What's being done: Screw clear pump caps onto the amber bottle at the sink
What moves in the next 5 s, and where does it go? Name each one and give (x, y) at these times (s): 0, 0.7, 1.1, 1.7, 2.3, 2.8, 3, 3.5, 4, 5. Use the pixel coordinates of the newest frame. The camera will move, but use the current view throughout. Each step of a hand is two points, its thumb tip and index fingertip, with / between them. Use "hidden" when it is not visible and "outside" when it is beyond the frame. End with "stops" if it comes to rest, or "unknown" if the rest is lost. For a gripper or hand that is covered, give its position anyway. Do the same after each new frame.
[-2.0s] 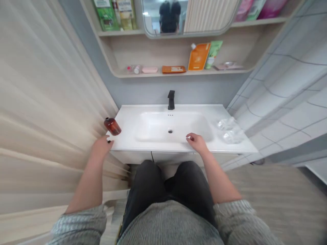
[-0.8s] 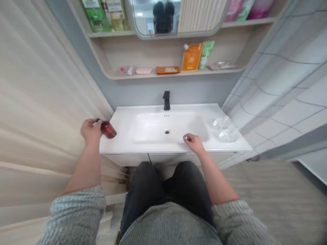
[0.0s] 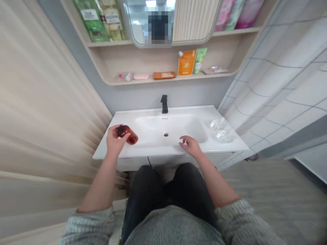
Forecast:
amber bottle: (129, 135) (174, 159) (173, 166) (174, 168) (174, 167) (202, 120) (203, 111) (206, 110) stops
black screw cap: (120, 129) (161, 160) (160, 172) (160, 170) (169, 159) (205, 111) (207, 103) (209, 105) stops
left hand: (129, 135)/(119, 128) (160, 155)/(163, 149) (159, 164)/(164, 156) (158, 164)/(162, 161) (165, 160)/(169, 153) (144, 145)/(142, 139) (144, 145)/(142, 140) (144, 145)/(142, 142) (143, 145)/(142, 143) (144, 145)/(142, 145)
right hand: (179, 145)/(178, 140) (174, 168)/(174, 149) (176, 173)/(172, 156) (175, 179)/(172, 156) (174, 182)/(172, 154) (196, 125)/(205, 113) (198, 116)/(208, 108) (202, 112)/(208, 111) (191, 120)/(194, 115) (216, 134)/(225, 132)

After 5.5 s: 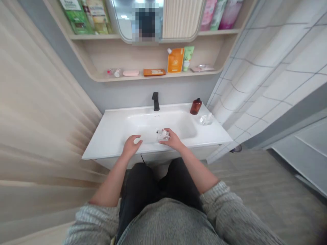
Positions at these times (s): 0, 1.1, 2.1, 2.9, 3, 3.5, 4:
clear square bottle: (162, 136) (157, 138) stops
clear pump cap: (165, 133) (156, 134) (155, 135) (153, 128) (153, 128) (150, 131) (108, 135)
left hand: (141, 140)/(142, 137) (158, 140)/(155, 133) (155, 138)/(154, 128) (154, 130)/(153, 125) (154, 130)/(153, 125) (153, 132)/(153, 127) (110, 136)/(106, 138)
right hand: (159, 142)/(162, 131) (154, 147)/(154, 134) stops

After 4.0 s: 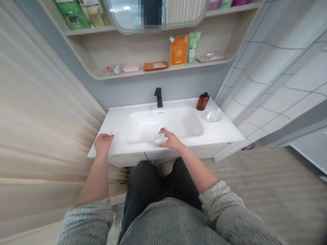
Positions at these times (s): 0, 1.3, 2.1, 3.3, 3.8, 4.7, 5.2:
amber bottle: (203, 102) (203, 102) (203, 100) (165, 155) (162, 157) (164, 156) (176, 144)
black screw cap: (206, 94) (206, 94) (206, 93) hidden hidden (152, 149) (99, 148)
clear square bottle: (160, 139) (123, 142) (113, 141) stops
left hand: (113, 135)/(110, 137) (129, 145)/(120, 140) (120, 142)/(108, 142) (165, 146)/(161, 149) (159, 147)/(159, 149) (156, 148)/(156, 147) (103, 147)/(97, 147)
right hand: (157, 146)/(158, 134) (159, 131)/(160, 122) (199, 101)/(209, 91) (160, 164)/(158, 148) (159, 164)/(157, 148) (161, 164)/(160, 146) (169, 148)/(174, 133)

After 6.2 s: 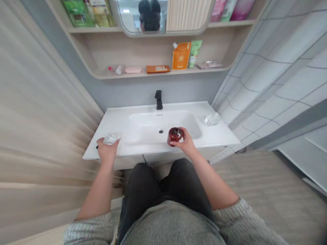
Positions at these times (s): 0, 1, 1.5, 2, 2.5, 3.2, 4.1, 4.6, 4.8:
amber bottle: (175, 137) (166, 129) stops
clear square bottle: (111, 140) (150, 126) (150, 128) (150, 129) (150, 129) (151, 127) (151, 125) stops
left hand: (119, 140)/(103, 138) (153, 131)/(146, 122) (153, 134)/(148, 125) (153, 135)/(150, 125) (153, 135)/(151, 124) (154, 133)/(153, 122) (153, 131)/(154, 120) stops
right hand: (170, 142)/(176, 128) (163, 133)/(163, 126) stops

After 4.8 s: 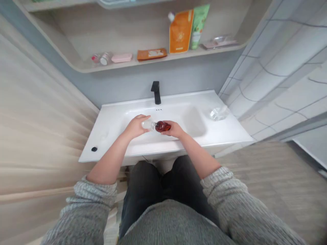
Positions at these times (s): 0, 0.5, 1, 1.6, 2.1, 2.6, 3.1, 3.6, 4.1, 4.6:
clear square bottle: (148, 125) (147, 124) (147, 124) (148, 123) (147, 123) (148, 122) (148, 121) (148, 119) (149, 118) (151, 118)
left hand: (150, 130)/(151, 117) (151, 129)/(151, 116) (152, 129)/(152, 116) (151, 129)/(152, 115) (150, 128)/(152, 115) (150, 128)/(152, 114) (151, 127)/(153, 114) (151, 126)/(154, 113) (151, 124)/(155, 111) (152, 124)/(156, 111)

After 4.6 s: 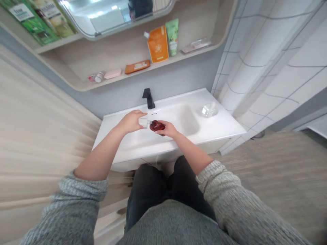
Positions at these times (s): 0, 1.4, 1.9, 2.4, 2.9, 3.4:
clear square bottle: (144, 122) hidden (146, 116) (147, 116) stops

